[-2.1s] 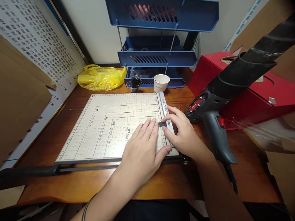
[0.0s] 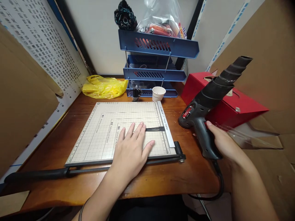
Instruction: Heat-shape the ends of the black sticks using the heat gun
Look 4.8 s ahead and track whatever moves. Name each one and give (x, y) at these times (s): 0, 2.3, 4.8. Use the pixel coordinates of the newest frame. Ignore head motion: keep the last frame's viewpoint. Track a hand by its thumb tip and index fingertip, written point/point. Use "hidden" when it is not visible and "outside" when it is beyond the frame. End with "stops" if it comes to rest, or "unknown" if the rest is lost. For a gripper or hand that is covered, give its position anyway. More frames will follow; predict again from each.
left hand: (153, 141)/(145, 126) (167, 146)/(156, 126) unknown

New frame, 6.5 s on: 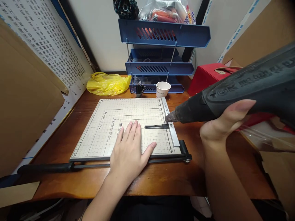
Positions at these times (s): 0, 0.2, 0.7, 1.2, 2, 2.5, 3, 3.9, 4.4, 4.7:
black heat gun: (240, 92) (236, 93) (230, 92) (229, 93) (228, 91) (230, 89) (233, 89) (242, 89) (239, 91) (239, 90)
left hand: (155, 143)/(142, 124) (161, 152)/(141, 124) (161, 160)/(141, 126) unknown
right hand: (248, 102)/(238, 72) (249, 103)/(231, 86) (245, 105)/(218, 92) (241, 105)/(232, 82) (238, 104)/(224, 82) (241, 104)/(213, 93) (233, 104)/(216, 90) (245, 106)/(219, 95) (237, 109)/(228, 89) (245, 110)/(217, 96)

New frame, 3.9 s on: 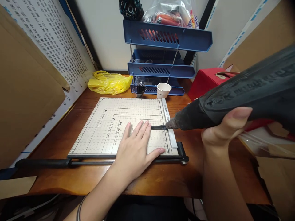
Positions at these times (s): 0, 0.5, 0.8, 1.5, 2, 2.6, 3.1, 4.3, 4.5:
black heat gun: (240, 94) (237, 96) (237, 95) (231, 95) (230, 94) (232, 94) (234, 93) (236, 95) (237, 94)
left hand: (164, 148)/(151, 124) (160, 147)/(149, 124) (156, 144)/(148, 124) (135, 134)/(131, 143) (153, 144)/(146, 126) (154, 141)/(146, 123) (154, 142)/(146, 123) (147, 127)/(148, 127) (151, 136)/(148, 122)
right hand: (242, 111)/(218, 99) (234, 113)/(227, 93) (241, 114)/(216, 99) (233, 112)/(214, 97) (227, 109)/(221, 91) (239, 107)/(213, 100) (230, 106)/(211, 101) (234, 111)/(235, 86) (238, 108)/(223, 90)

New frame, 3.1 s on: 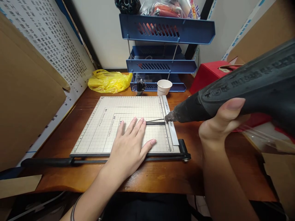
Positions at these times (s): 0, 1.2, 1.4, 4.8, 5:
black heat gun: (239, 87) (241, 89) (242, 87) (269, 103) (238, 105)
left hand: (155, 140)/(147, 122) (148, 125)/(149, 125) (153, 134)/(149, 119) (149, 127)/(151, 125) (149, 124)/(150, 120)
right hand: (235, 101)/(213, 96) (239, 106)/(240, 79) (243, 102)/(227, 84) outside/(277, 47) (281, 100)/(256, 76)

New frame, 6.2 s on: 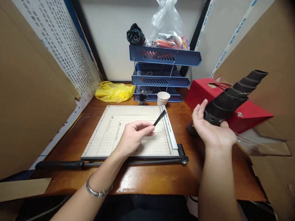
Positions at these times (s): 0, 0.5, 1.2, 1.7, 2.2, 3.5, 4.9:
black heat gun: (218, 110) (212, 116) stops
bundle of thin black sticks: (158, 120) (158, 122) (154, 135) (152, 135) (151, 138) (152, 137) (152, 140)
left hand: (155, 127)/(154, 128) (159, 128)/(156, 130) (152, 138)/(152, 133) (150, 136)/(150, 136) (150, 135)/(151, 137) (151, 139)/(152, 138) (153, 137)/(151, 141)
right hand: (222, 121)/(213, 103) (150, 132)/(148, 125) (153, 134)/(147, 140) (150, 139)/(149, 147) (148, 143)/(148, 156) (146, 150)/(156, 154) (146, 151)/(147, 158)

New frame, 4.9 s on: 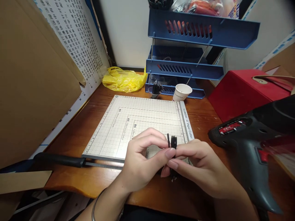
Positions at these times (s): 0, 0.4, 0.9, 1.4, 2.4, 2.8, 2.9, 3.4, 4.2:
bundle of thin black sticks: (173, 153) (174, 158) (174, 144) (169, 146) (165, 141) (164, 141) (164, 141) (164, 142) (167, 143)
left hand: (177, 151)/(173, 155) (180, 155)/(170, 158) (175, 142)/(175, 143) (174, 142)/(173, 154) (167, 137)/(169, 151) (167, 136)/(173, 141) (167, 136)/(172, 144) (168, 138)/(170, 147) (176, 143)/(172, 154)
right hand: (164, 168)/(164, 177) (167, 176)/(158, 179) (168, 153)/(161, 158) (163, 157)/(164, 163) (163, 150)/(156, 149) (160, 151)/(154, 151) (162, 150)/(154, 152) (158, 152)/(156, 156) (167, 136)/(166, 138)

